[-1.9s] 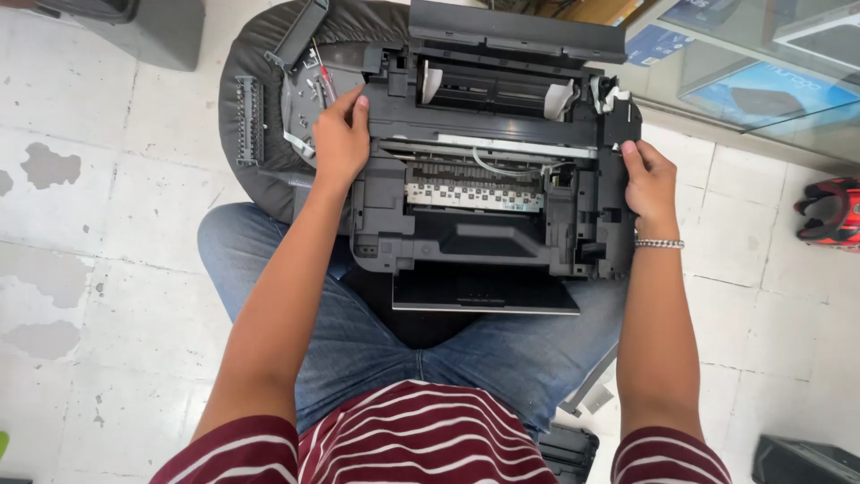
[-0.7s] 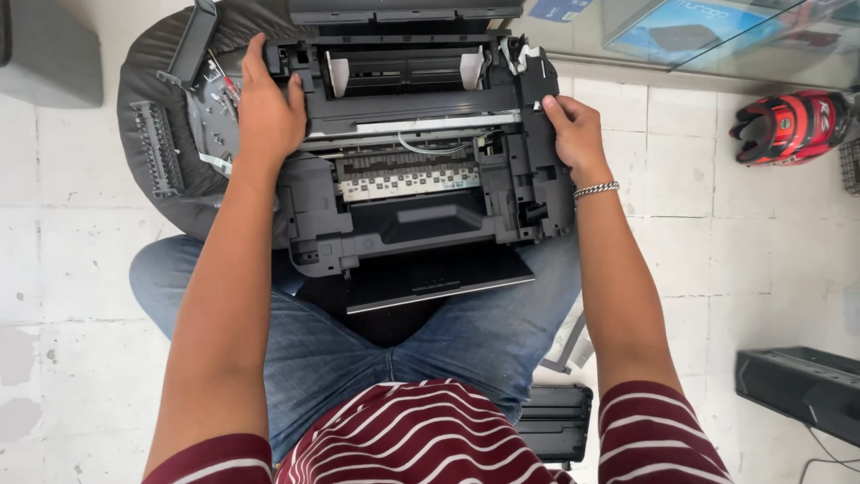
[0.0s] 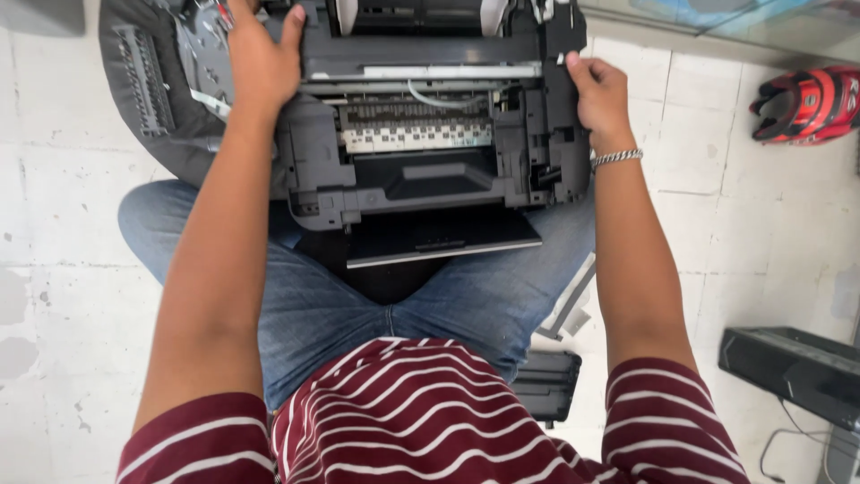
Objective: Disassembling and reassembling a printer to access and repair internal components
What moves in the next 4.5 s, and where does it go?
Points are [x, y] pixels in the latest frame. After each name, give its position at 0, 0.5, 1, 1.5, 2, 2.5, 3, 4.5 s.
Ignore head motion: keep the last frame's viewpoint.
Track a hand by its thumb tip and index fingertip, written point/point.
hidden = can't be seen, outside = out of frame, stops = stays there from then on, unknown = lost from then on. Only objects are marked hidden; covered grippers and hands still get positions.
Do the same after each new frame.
black inkjet printer: [419, 105] [418, 108] [419, 114] [408, 112] [400, 125] [400, 122] [401, 121] [371, 131]
left hand: [297, 9]/outside [309, 169]/[277, 142] [299, 196]/[283, 180] [274, 202]/[281, 194] [341, 233]/[282, 187] [343, 235]/[285, 189] [349, 241]/[280, 191] [352, 230]/[292, 212]
right hand: [569, 56]/[566, 72] [571, 128]/[564, 132] [593, 132]/[567, 135] [567, 139]/[591, 127] [360, 224]/[347, 189] [367, 216]/[337, 190] [366, 216]/[338, 189] [357, 217]/[335, 185]

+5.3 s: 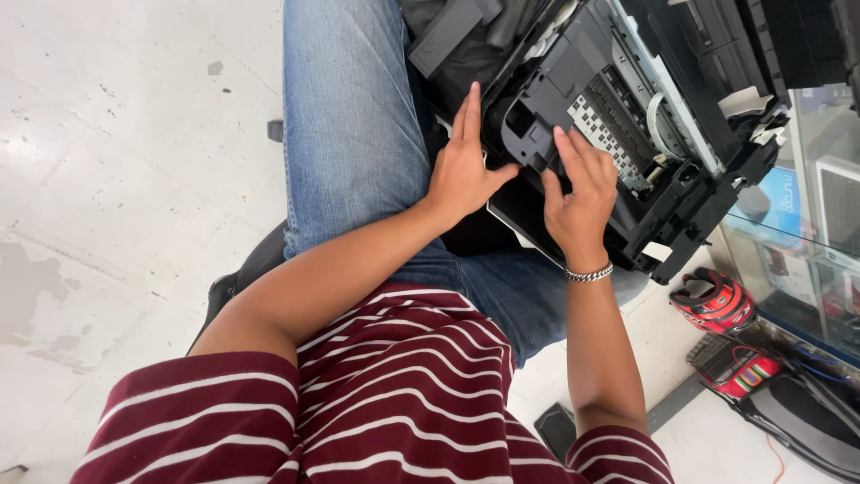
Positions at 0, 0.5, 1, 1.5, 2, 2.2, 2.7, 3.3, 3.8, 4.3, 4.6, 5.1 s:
black inkjet printer: [638, 124] [643, 122] [648, 115] [655, 120] [690, 134] [666, 126] [657, 124] [671, 138] [637, 127] [645, 133] [641, 130] [629, 130]
small black plastic cover with rectangular opening: hidden hidden hidden hidden hidden hidden hidden hidden [620, 277] [634, 284] [643, 294] [640, 336]
left hand: [516, 169]/[471, 84] [512, 169]/[487, 83] [508, 163]/[500, 86] [509, 168]/[499, 81] [506, 132]/[495, 58] [541, 60]/[537, 12] [540, 75]/[547, 32] [537, 61]/[550, 17] [550, 59]/[559, 22] [557, 68]/[571, 35] [553, 65]/[564, 30] [544, 62]/[549, 33]
right hand: [548, 165]/[557, 132] [549, 165]/[560, 131] [547, 159]/[561, 125] [553, 166]/[565, 132] [698, 220]/[726, 217] [685, 240]/[688, 237] [681, 242]/[678, 235] [667, 278]/[670, 268] [605, 268]/[633, 272] [632, 282]/[642, 275] [640, 280]/[648, 284] [646, 323]/[646, 325]

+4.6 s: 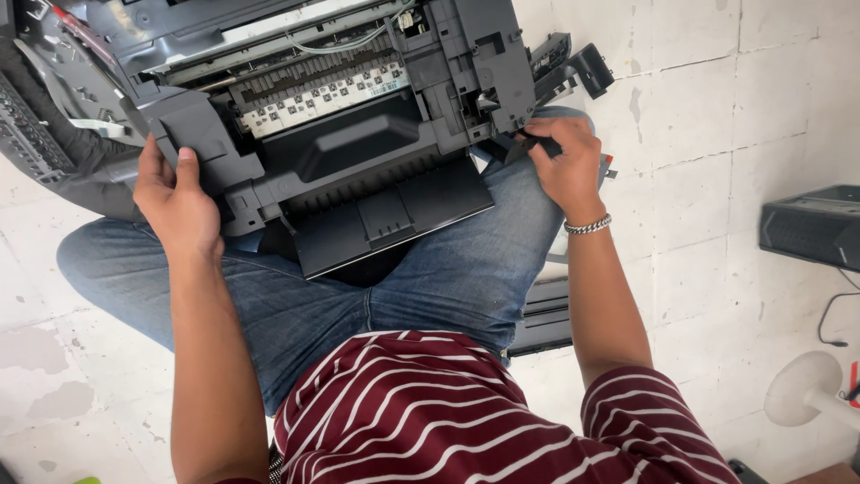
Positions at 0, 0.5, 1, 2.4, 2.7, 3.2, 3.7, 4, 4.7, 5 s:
small black plastic cover with rectangular opening: [537, 145] [576, 185] [556, 157] [524, 148] [525, 146] [529, 136] [525, 137] [529, 139] [525, 137] [512, 141]
left hand: [184, 152]/[161, 123] [184, 155]/[165, 134] [183, 155]/[161, 132] [186, 156]/[180, 126] [185, 156]/[179, 129] [153, 176]/[144, 164] [277, 222]/[202, 206] [288, 216]/[199, 205] [282, 214]/[202, 203] [290, 206]/[207, 220]
right hand: [522, 136]/[529, 133] [566, 170]/[576, 166] [561, 142]/[570, 132] [518, 140]/[526, 142] [518, 136]/[526, 136] [515, 127]/[514, 119] [515, 128]/[513, 128] [516, 132]/[518, 131] [515, 129]/[517, 134] [509, 128]/[510, 129]

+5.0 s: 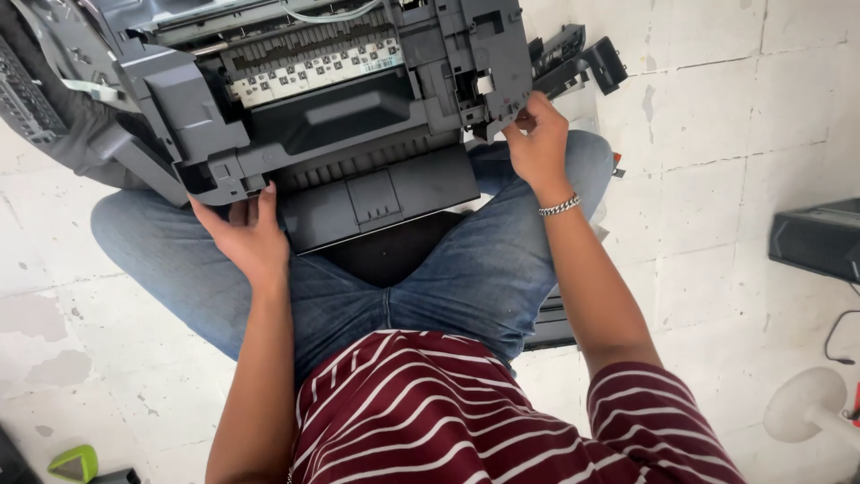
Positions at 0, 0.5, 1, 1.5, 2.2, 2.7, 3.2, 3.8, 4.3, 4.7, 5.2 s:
black inkjet printer: [316, 43] [310, 40] [312, 39] [308, 46] [312, 48] [315, 52] [318, 64] [318, 65] [318, 69] [320, 76] [322, 82]
left hand: [276, 179]/[191, 188] [419, 233]/[395, 209] [500, 161]/[479, 135] [517, 146]/[495, 128] [520, 106]/[489, 120] [503, 118]/[496, 124] [488, 143]/[474, 129] [492, 143]/[474, 130] [483, 139]/[473, 124] [477, 137]/[468, 123] [475, 136]/[469, 128]
right hand: [506, 110]/[507, 111] [494, 123]/[493, 107] [509, 107]/[504, 108] [540, 88]/[505, 97] [517, 108]/[514, 107] [530, 98]/[514, 98] [529, 104]/[512, 120] [520, 105]/[518, 132] [519, 104]/[517, 114] [520, 101]/[522, 103] [519, 111]/[523, 117]

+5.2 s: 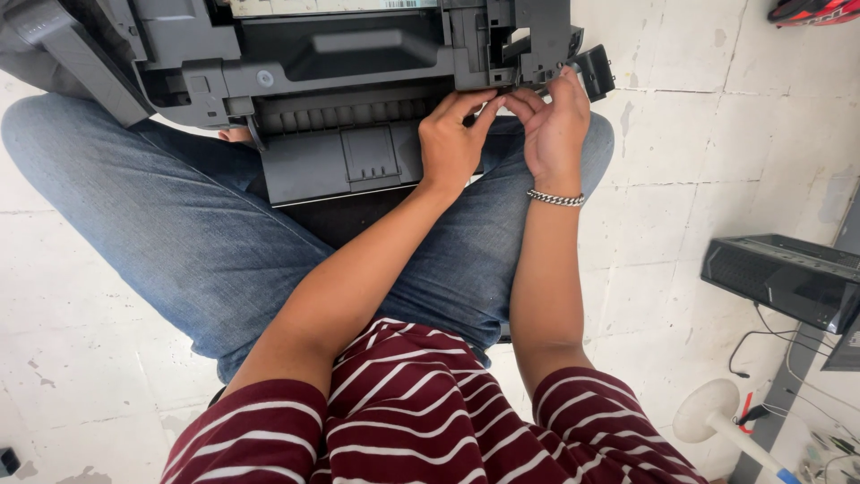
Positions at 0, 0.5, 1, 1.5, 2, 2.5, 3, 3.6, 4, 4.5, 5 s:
black inkjet printer: [339, 5] [337, 0] [335, 0] outside [336, 1] outside outside stops
small black plastic cover with rectangular opening: [527, 89] [523, 87] [525, 89] [528, 90] [527, 92] [525, 94] [532, 90] [532, 88] [540, 102] [555, 110] [537, 106]
left hand: [499, 102]/[495, 93] [493, 113]/[469, 100] [488, 108]/[484, 93] [488, 107]/[481, 94] [496, 104]/[486, 92] [494, 106]/[484, 96] [494, 106]/[484, 92] [497, 106]/[489, 94] [516, 127]/[514, 119] [533, 143]/[520, 110] [507, 110]/[503, 98]
right hand: [548, 84]/[553, 90] [551, 82]/[554, 91] [549, 86]/[547, 96] [533, 101]/[535, 98] [536, 88]/[534, 88] [533, 87]/[522, 82] [533, 87]/[533, 87] [534, 91]/[540, 92] [545, 91]/[553, 75] [573, 87]/[563, 75] [558, 90]/[559, 69]

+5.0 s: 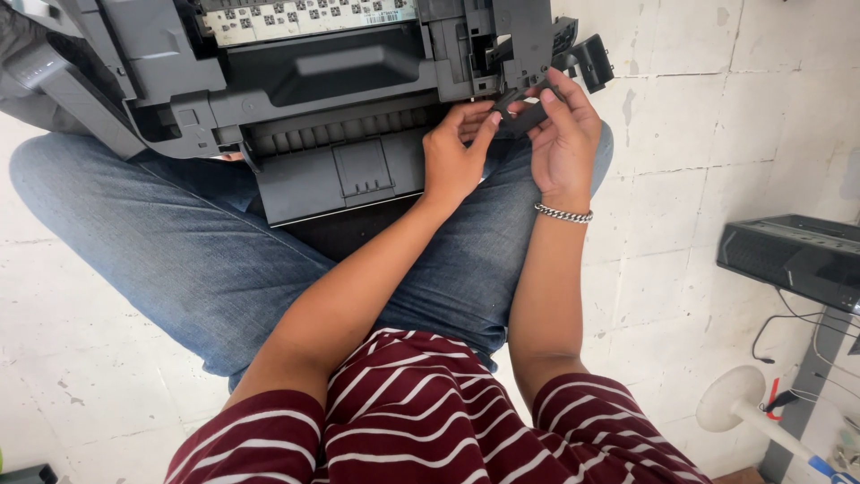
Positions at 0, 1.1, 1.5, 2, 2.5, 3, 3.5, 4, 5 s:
black inkjet printer: [317, 11] [317, 9] outside outside outside outside outside outside outside
small black plastic cover with rectangular opening: [527, 110] [538, 94] [549, 115] [527, 109] [526, 116] [515, 119] [506, 122] [493, 141] [512, 110]
left hand: [496, 117]/[492, 105] [497, 119]/[494, 98] [503, 151]/[508, 131] [454, 119]/[435, 90] [439, 101]/[426, 81] [451, 100]/[427, 86] [455, 101]/[432, 80] [443, 95]/[427, 91] [442, 127]/[426, 116]
right hand: [545, 94]/[547, 72] [542, 103]/[557, 92] [566, 117]/[566, 101] [526, 44]/[499, 57] [535, 61]/[499, 65] [478, 73]/[486, 46] [496, 58]/[508, 74] [507, 65]/[490, 106] [497, 81]/[490, 99]

